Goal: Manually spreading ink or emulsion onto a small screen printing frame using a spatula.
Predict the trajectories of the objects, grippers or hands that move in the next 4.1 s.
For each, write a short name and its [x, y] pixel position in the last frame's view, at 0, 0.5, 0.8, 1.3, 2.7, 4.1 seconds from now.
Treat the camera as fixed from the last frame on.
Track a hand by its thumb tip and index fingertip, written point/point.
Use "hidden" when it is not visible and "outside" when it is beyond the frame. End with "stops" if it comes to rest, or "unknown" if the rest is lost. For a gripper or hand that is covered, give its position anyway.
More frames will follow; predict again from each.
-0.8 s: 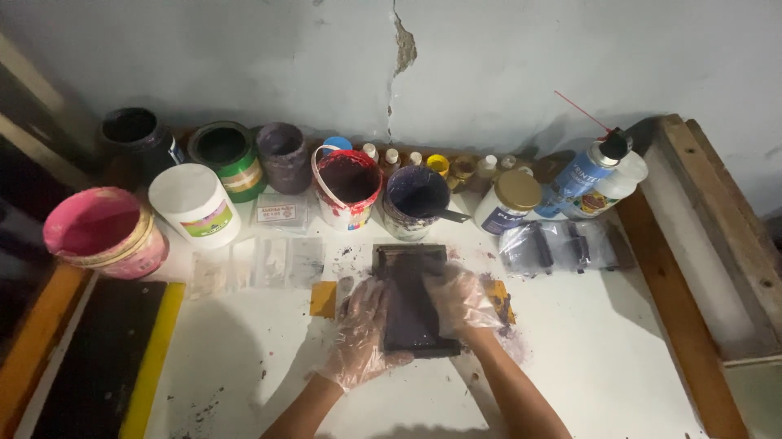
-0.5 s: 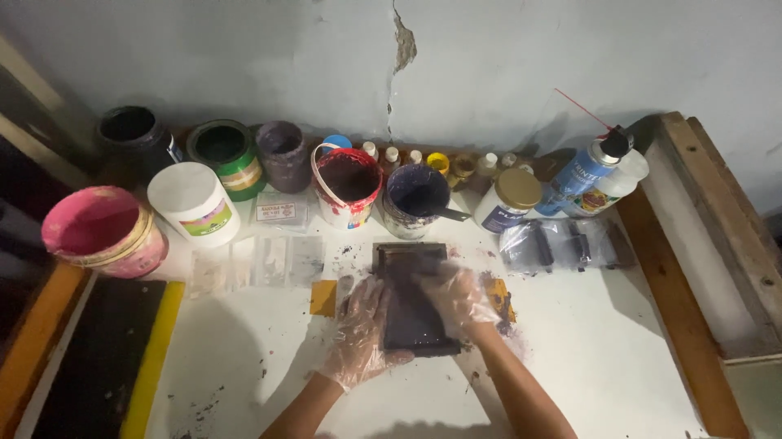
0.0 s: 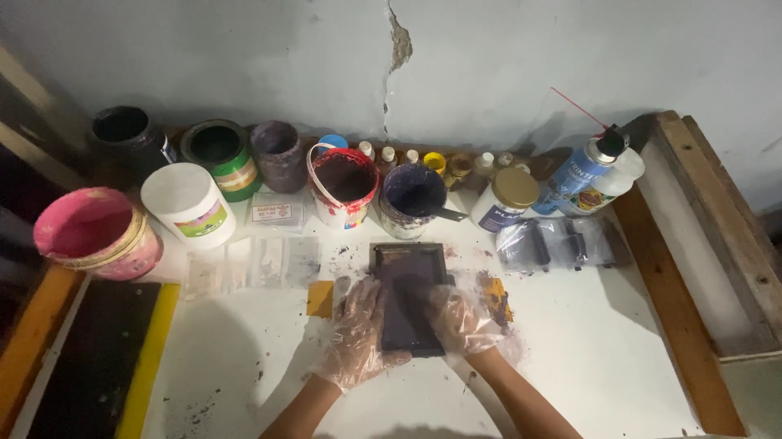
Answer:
small ink-covered spatula: [424, 304] [427, 297] [424, 270] [421, 268] [427, 291] [434, 288]
right hand: [447, 304]/[447, 297] [435, 301]/[430, 300] [422, 272]/[415, 266] [436, 267]/[431, 276] [457, 276]/[448, 272] [463, 270]/[465, 274]

